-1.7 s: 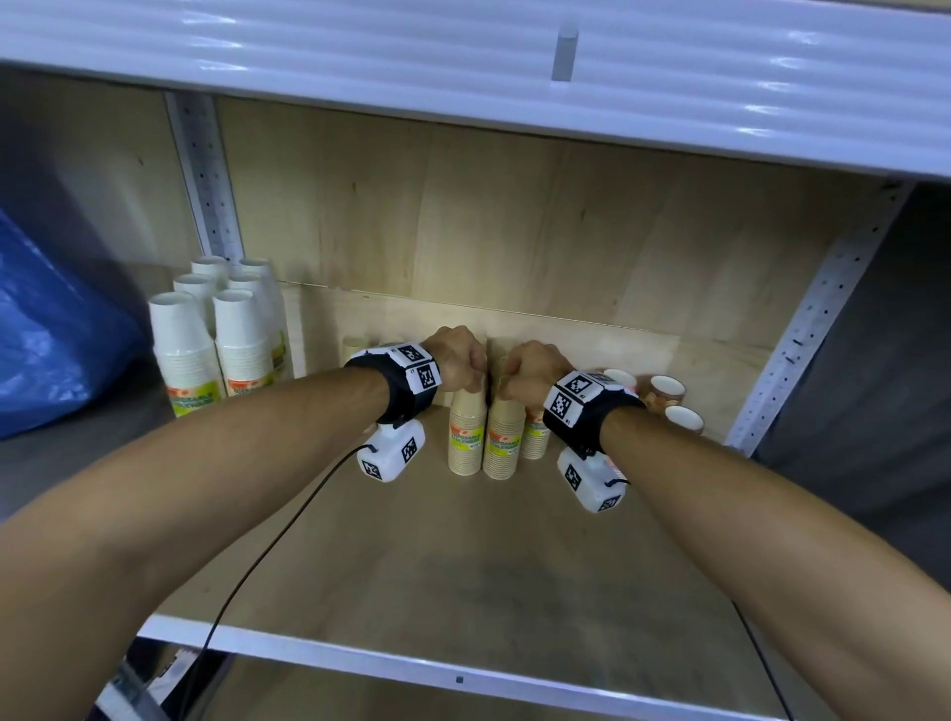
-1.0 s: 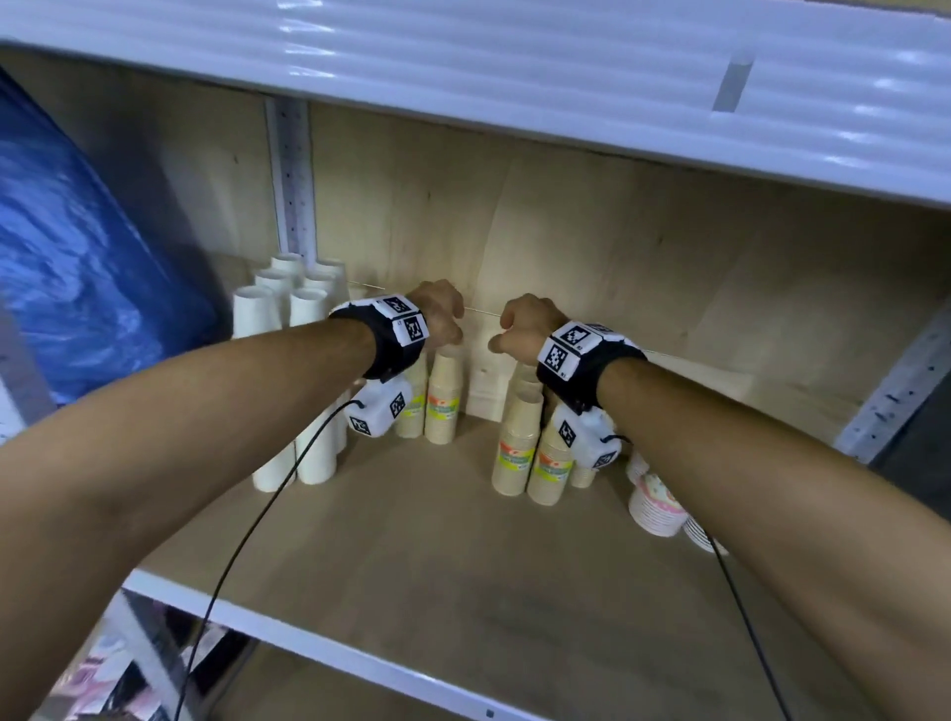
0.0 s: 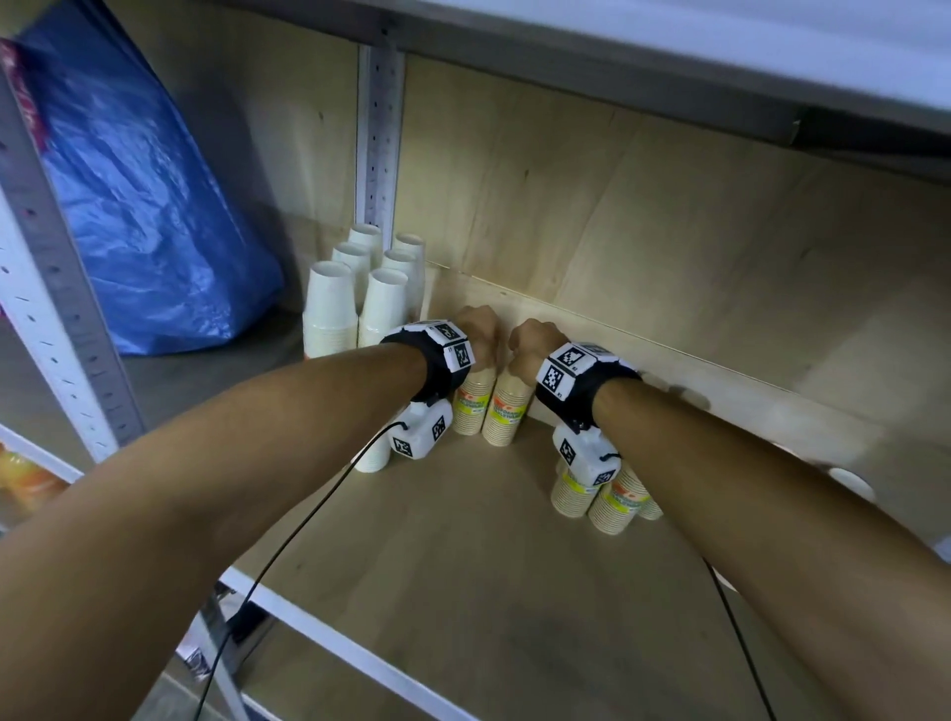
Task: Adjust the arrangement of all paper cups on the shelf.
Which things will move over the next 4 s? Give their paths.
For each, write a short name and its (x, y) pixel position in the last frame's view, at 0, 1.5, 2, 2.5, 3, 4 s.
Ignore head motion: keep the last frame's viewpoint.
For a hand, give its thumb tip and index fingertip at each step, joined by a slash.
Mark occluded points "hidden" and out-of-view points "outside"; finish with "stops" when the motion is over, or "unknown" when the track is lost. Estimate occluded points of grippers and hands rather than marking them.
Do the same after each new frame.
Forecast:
brown paper cup stack: (473, 400) (614, 526) (622, 517) stops
brown paper cup stack: (507, 407) (675, 520) (671, 507) stops
tall white paper cup stack: (330, 327) (330, 327) (330, 327) (330, 327) (330, 327) (317, 390)
tall white paper cup stack: (382, 323) (382, 323) (382, 323) (382, 323) (382, 323) (378, 378)
left hand: (490, 359)/(490, 347) (654, 493)/(643, 468) (661, 488)/(651, 470) (674, 497)/(663, 467) (620, 356)/(618, 318) (351, 290)/(350, 273)
right hand: (514, 355)/(516, 350) (678, 477)/(689, 462) (697, 458)/(704, 455) (703, 448)/(718, 453) (642, 371)/(659, 345) (356, 295)/(380, 272)

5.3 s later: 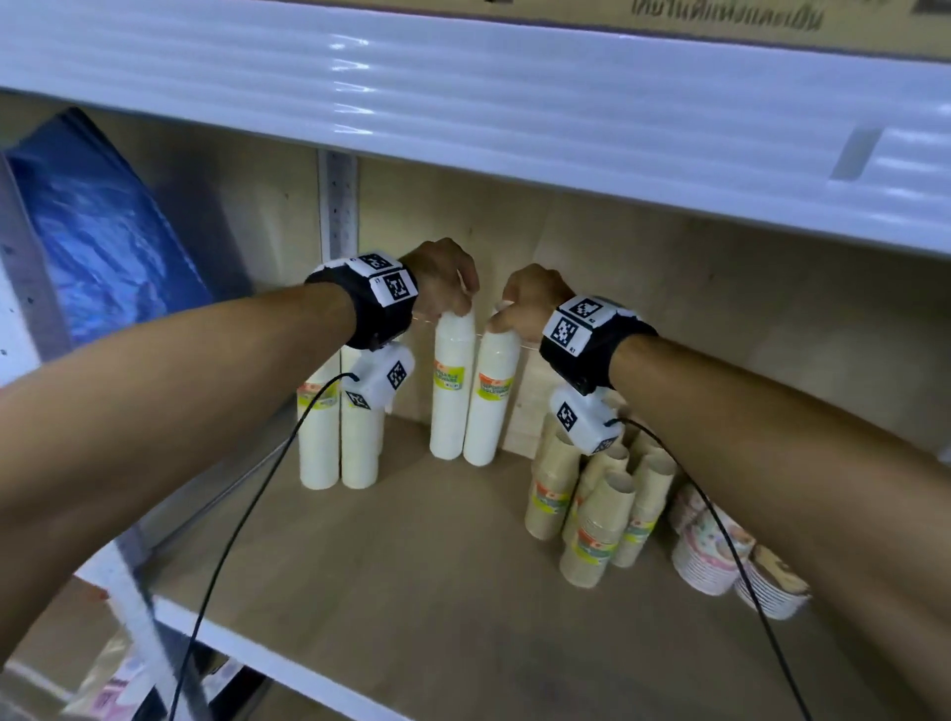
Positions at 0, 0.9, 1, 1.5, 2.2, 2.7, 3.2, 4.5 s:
tall white paper cup stack: (450, 385) (464, 364) (462, 365) (434, 422) (434, 422) (434, 422) (434, 422) hidden
tall white paper cup stack: (490, 395) (496, 378) (495, 378) (475, 435) (475, 435) (475, 435) (475, 435) hidden
tall white paper cup stack: (318, 416) (318, 416) (318, 416) (318, 416) (318, 416) (314, 403) (326, 404) (449, 396)
tall white paper cup stack: (360, 419) (360, 419) (360, 419) (360, 419) (360, 419) (357, 401) (368, 403) (485, 403)
left hand: (464, 309)/(475, 297) (481, 307)/(492, 296) (480, 309)/(491, 299) (482, 286)/(482, 272) (342, 270)/(334, 265) (340, 321)/(334, 315) (350, 316)/(347, 309) (474, 323)/(481, 311)
right hand: (486, 326)/(505, 305) (496, 321)/(515, 310) (494, 320)/(512, 309) (487, 295)/(514, 284) (361, 288)/(379, 277) (342, 327)/(353, 309) (359, 323)/(369, 304) (484, 334)/(508, 314)

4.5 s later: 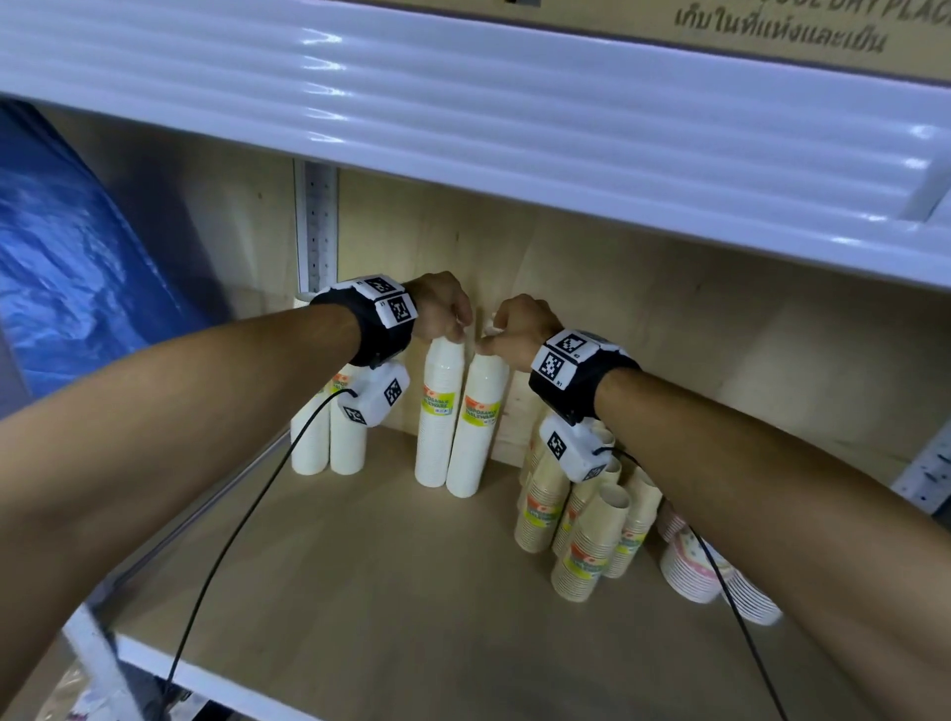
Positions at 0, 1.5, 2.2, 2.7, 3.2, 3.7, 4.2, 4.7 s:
tall white paper cup stack: (438, 412) (400, 428) (400, 428) (400, 428) hidden hidden hidden hidden
tall white paper cup stack: (477, 419) (460, 444) stops
tall white paper cup stack: (309, 424) (309, 424) (273, 385) (290, 410) (368, 444) (411, 444) (417, 447) (420, 453)
tall white paper cup stack: (348, 428) (348, 428) (323, 390) (341, 409) (413, 451) (457, 452) (461, 454) (463, 458)
left hand: (462, 334)/(468, 320) (340, 275)/(338, 262) (315, 315)/(326, 301) (337, 323)/(347, 308) (397, 335)/(406, 323) (443, 348)/(452, 336) (449, 353)/(459, 339) (459, 341)/(462, 319)
right hand: (473, 346)/(497, 323) (360, 285)/(379, 276) (343, 317)/(351, 307) (363, 326)/(363, 306) (424, 343)/(428, 324) (468, 360)/(470, 342) (473, 365)/(475, 344) (473, 337)/(486, 323)

